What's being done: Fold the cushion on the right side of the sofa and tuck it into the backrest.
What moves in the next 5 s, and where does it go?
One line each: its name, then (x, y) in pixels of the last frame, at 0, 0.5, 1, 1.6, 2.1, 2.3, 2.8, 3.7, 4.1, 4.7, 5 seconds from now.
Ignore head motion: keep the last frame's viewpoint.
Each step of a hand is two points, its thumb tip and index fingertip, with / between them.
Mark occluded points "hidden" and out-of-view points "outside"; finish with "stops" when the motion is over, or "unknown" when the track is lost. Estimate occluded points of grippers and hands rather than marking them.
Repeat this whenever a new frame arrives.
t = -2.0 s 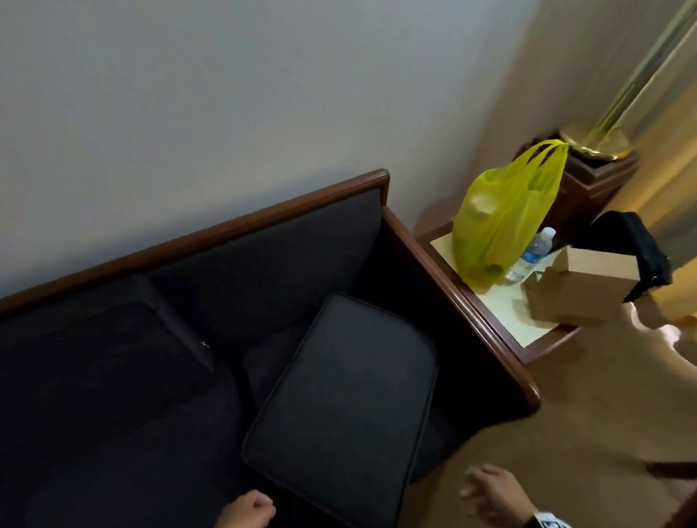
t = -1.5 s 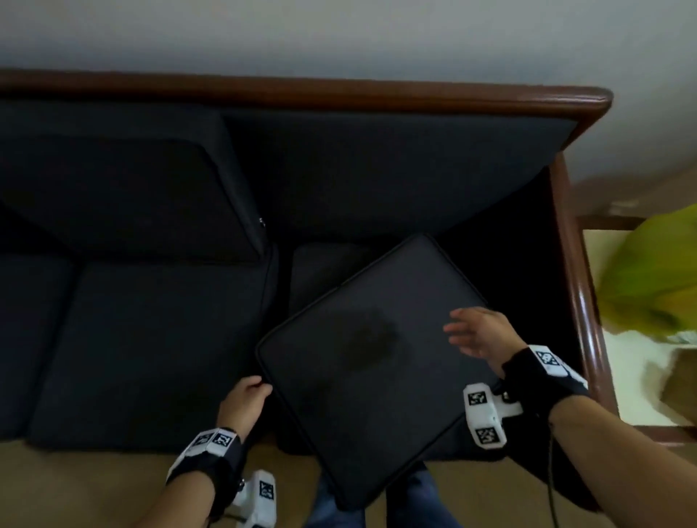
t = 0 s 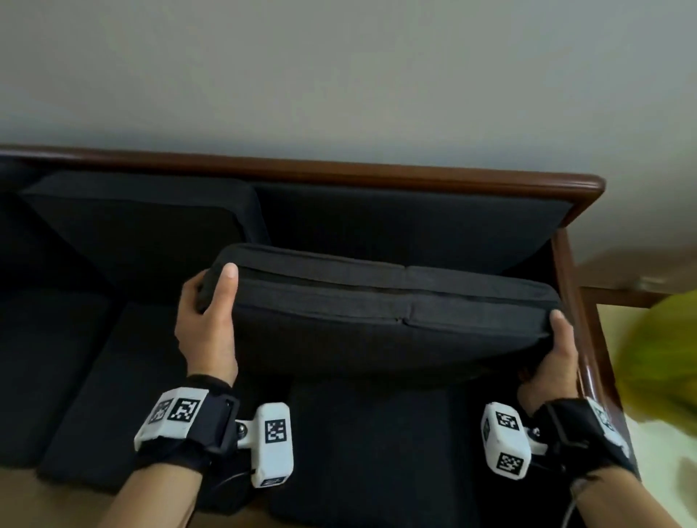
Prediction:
dark gray sofa cushion: (387, 321) (381, 317) (419, 334) (344, 352) (361, 370) (367, 383) (398, 373) (451, 409) (452, 396) (430, 454) (435, 433)
left hand: (231, 268)/(223, 267) (394, 266)/(356, 228) (434, 289)/(434, 249) (268, 391)/(270, 282) (291, 400)/(296, 322) (295, 414)/(305, 328) (321, 363)/(346, 292) (370, 393)/(357, 333) (339, 307)/(311, 280) (302, 354)/(285, 348) (302, 334)/(279, 327)
right hand: (542, 309)/(525, 310) (522, 354)/(516, 362) (450, 338)/(488, 206) (358, 369)/(351, 260) (445, 412)/(430, 303) (480, 431)/(467, 329) (491, 420)/(503, 327) (645, 388)/(623, 375) (624, 381)/(630, 382) (603, 464)/(598, 477) (607, 430)/(611, 441)

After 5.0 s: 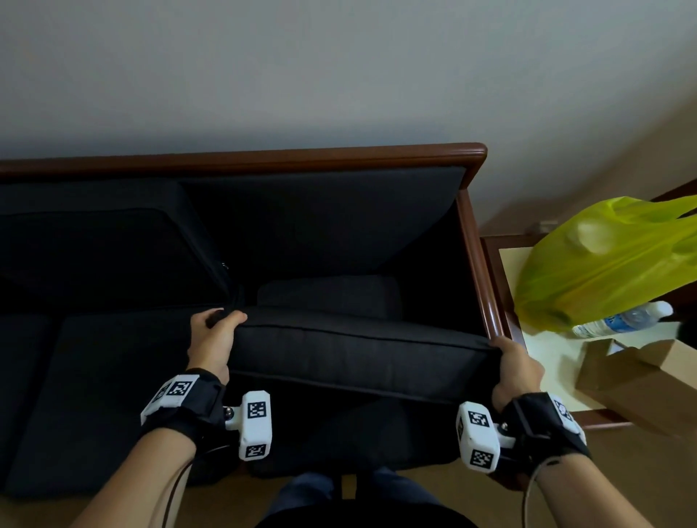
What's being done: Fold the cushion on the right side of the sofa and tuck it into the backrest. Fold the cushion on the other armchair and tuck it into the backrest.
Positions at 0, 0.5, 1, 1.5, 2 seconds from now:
dark gray sofa cushion: (359, 365) (360, 260) (357, 221) (354, 232) (354, 232)
left hand: (246, 311)/(226, 309) (260, 242)/(239, 245) (283, 209)/(255, 200) (278, 250)/(260, 235) unknown
right hand: (489, 340)/(496, 348) (462, 238)/(469, 234) (422, 214)/(462, 207) (435, 235)/(447, 229) unknown

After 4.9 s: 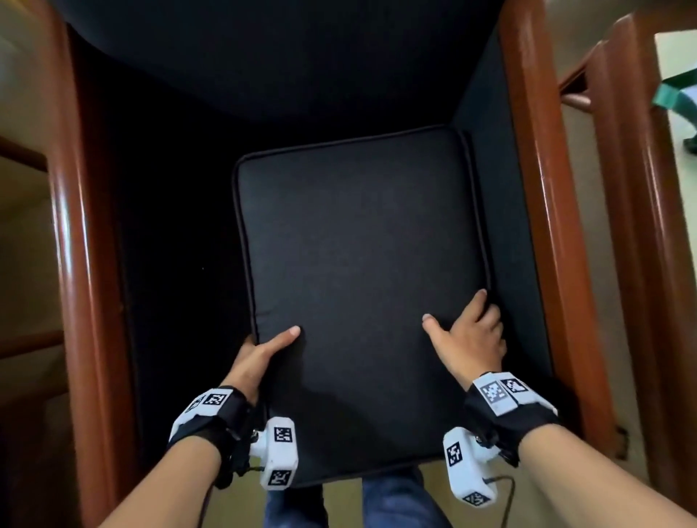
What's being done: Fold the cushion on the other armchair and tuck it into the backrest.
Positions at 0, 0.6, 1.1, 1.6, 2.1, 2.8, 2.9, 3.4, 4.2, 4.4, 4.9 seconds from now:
dark gray armchair cushion: (365, 299) (344, 247) (331, 347) (348, 385) (383, 322) (27, 237) (10, 218) (17, 311) (182, 333) (288, 310) (554, 166)
left hand: (307, 331)/(293, 326) (317, 301)/(232, 253) (285, 414)/(252, 323) outside/(119, 372) unknown
right hand: (425, 316)/(486, 293) (440, 272)/(472, 236) (422, 391)/(361, 226) (411, 381)/(346, 238) (578, 320)/(552, 113) (242, 304)/outside (260, 311)/(265, 9) unknown

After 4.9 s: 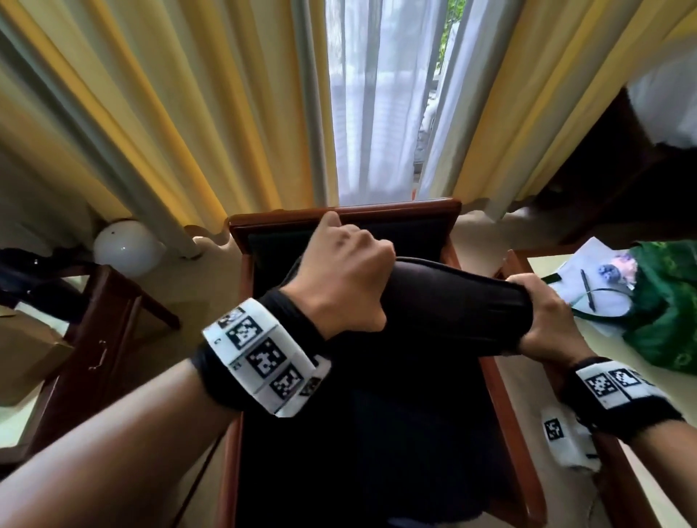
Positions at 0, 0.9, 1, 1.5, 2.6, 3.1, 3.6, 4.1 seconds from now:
dark gray armchair cushion: (408, 327) (375, 356) (369, 361) (389, 357) (370, 391) (367, 390) (364, 358) (360, 302)
left hand: (372, 303)/(371, 278) (340, 376)/(339, 298) (321, 375)/(326, 305) (327, 377)/(318, 337) (258, 365)/(236, 357) (254, 358)/(237, 374) (246, 344)/(246, 347) (256, 291)/(255, 295)
right hand: (496, 343)/(503, 291) (416, 382)/(401, 287) (424, 381)/(406, 295) (503, 342)/(492, 289) (474, 327)/(492, 339) (471, 349)/(485, 353) (477, 324)/(489, 318) (453, 275)/(464, 271)

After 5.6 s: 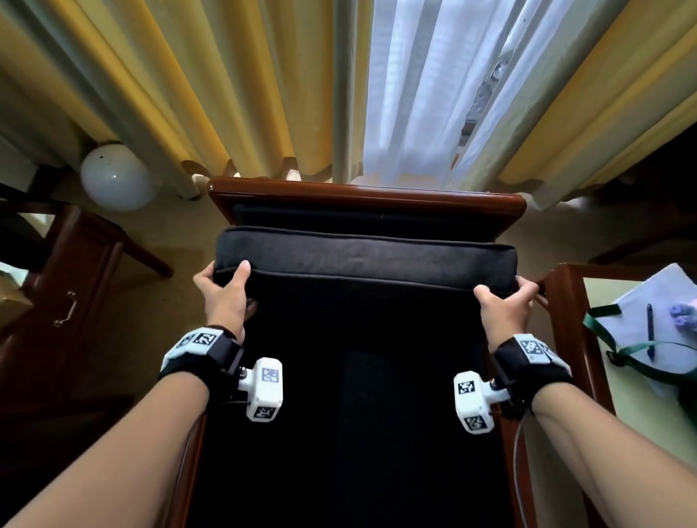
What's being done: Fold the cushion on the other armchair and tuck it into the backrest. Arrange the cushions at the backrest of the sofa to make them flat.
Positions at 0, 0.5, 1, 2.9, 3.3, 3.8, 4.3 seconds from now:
left hand: (246, 263)/(224, 265) (249, 250)/(225, 244) unknown
right hand: (480, 288)/(508, 282) (476, 265)/(509, 259) unknown

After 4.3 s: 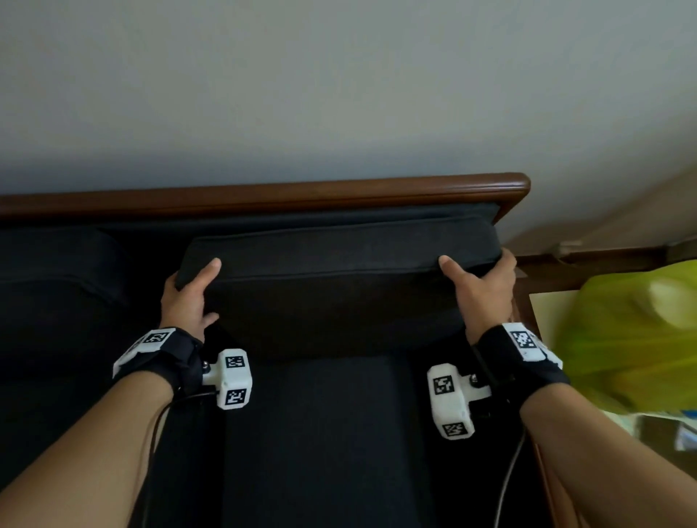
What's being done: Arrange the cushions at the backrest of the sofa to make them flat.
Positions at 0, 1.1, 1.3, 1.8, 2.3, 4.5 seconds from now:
dark gray sofa cushion: (340, 288) (356, 279) stops

